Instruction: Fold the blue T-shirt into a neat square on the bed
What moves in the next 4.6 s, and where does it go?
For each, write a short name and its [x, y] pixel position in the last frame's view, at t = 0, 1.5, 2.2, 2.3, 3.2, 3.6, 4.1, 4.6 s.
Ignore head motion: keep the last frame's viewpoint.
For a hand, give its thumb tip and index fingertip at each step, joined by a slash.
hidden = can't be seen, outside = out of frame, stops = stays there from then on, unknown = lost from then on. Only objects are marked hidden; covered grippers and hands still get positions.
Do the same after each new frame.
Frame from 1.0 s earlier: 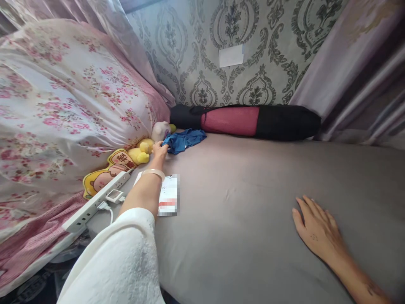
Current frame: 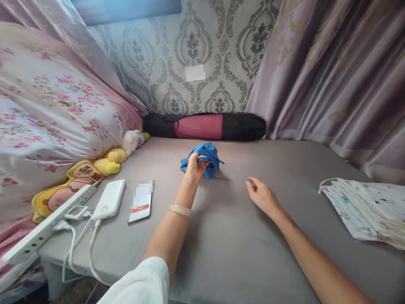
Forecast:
blue Pepsi T-shirt: [206, 159] [261, 188] [256, 189] [253, 190] [265, 183] [275, 182] [281, 184] [268, 184]
left hand: [203, 149]/[205, 153] [236, 175]/[236, 167] [252, 169]/[253, 170] [254, 169]/[254, 171] [241, 168]/[240, 175] [248, 188]/[246, 186] [253, 181]/[256, 178] [233, 165]/[234, 164]
right hand: [249, 183]/[247, 179] [272, 163]/[272, 169] [271, 167]/[268, 166] [265, 167]/[260, 164] [290, 159]/[296, 161] [316, 158]/[321, 160] [335, 166]/[330, 167] [314, 158]/[315, 159]

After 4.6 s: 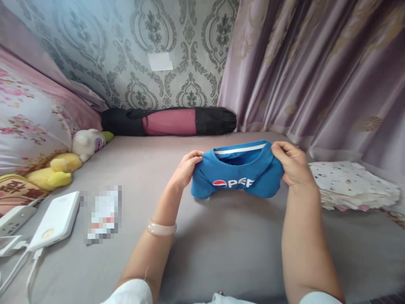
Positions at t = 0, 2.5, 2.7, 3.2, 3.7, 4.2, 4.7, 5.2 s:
blue Pepsi T-shirt: [237, 173] [210, 137] [208, 133] [215, 134] [207, 168] [209, 204] [209, 205] [208, 196]
right hand: [272, 146]/[273, 146] [261, 68]/[255, 73] [265, 69]/[257, 71] [284, 60]/[274, 59] [330, 28]/[303, 37] [232, 146]/[231, 148] [227, 148]/[225, 150] [222, 147]/[220, 149]

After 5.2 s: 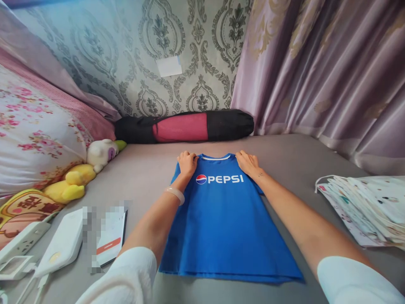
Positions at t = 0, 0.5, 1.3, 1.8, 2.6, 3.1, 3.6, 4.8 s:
blue Pepsi T-shirt: [223, 213] [221, 208] [219, 203] [219, 204] [219, 204] [219, 203] [220, 198] [220, 201]
left hand: [197, 156]/[196, 158] [197, 156]/[196, 158] [187, 163]/[182, 163] [183, 166]/[179, 164] [172, 163]/[173, 161] [172, 162]/[167, 161] [171, 184]/[165, 185] [179, 234]/[171, 225]
right hand: [238, 157]/[235, 158] [236, 156]/[234, 157] [257, 160]/[259, 162] [260, 167]/[258, 167] [261, 164]/[260, 164] [262, 163]/[265, 165] [271, 185]/[268, 192] [271, 239]/[288, 242]

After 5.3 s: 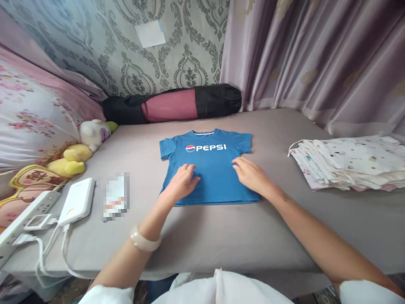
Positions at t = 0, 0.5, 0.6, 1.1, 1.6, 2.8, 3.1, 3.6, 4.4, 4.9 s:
left hand: [198, 178]/[198, 170] [228, 184]/[220, 170] [228, 185]/[220, 169] [228, 185]/[208, 167] [222, 178]/[209, 165] [201, 165]/[182, 158] [200, 164]/[182, 157] [198, 163]/[181, 157] [197, 165]/[182, 158] [206, 182]/[199, 169]
right hand: [236, 167]/[232, 165] [227, 159]/[225, 150] [226, 155]/[226, 147] [212, 147]/[213, 141] [215, 130]/[217, 130] [206, 130]/[205, 131] [194, 130]/[193, 130] [191, 130]/[189, 130] [209, 153]/[213, 145] [217, 181]/[214, 169]

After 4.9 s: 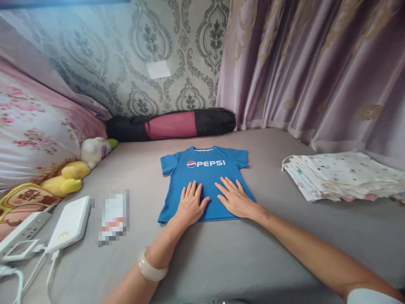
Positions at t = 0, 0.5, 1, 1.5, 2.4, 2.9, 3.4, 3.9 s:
left hand: [207, 198]/[200, 185] [183, 197]/[178, 186] [216, 186]/[215, 176] [228, 157]/[224, 152] [243, 159]/[242, 157] [237, 150]/[237, 150] [220, 150]/[219, 150] [213, 159]/[211, 151]
right hand: [219, 196]/[215, 184] [229, 192]/[232, 180] [245, 183]/[246, 188] [243, 192]/[252, 202] [244, 197]/[256, 204] [248, 201]/[254, 199] [246, 204]/[247, 198] [236, 186]/[232, 181]

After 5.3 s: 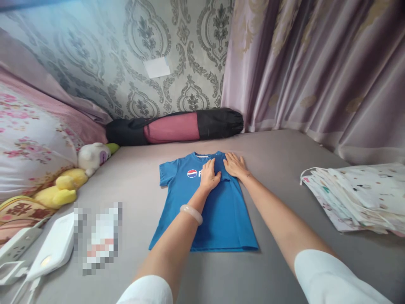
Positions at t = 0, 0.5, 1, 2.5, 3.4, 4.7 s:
left hand: [219, 172]/[215, 158] [218, 172]/[215, 159] [217, 172]/[215, 158] [208, 168]/[212, 163] [198, 208]/[192, 195] [191, 210]/[180, 197]
right hand: [224, 159]/[225, 154] [224, 167]/[225, 159] [224, 165]/[225, 159] [214, 162]/[220, 156] [218, 164]/[222, 158] [223, 201]/[228, 185]

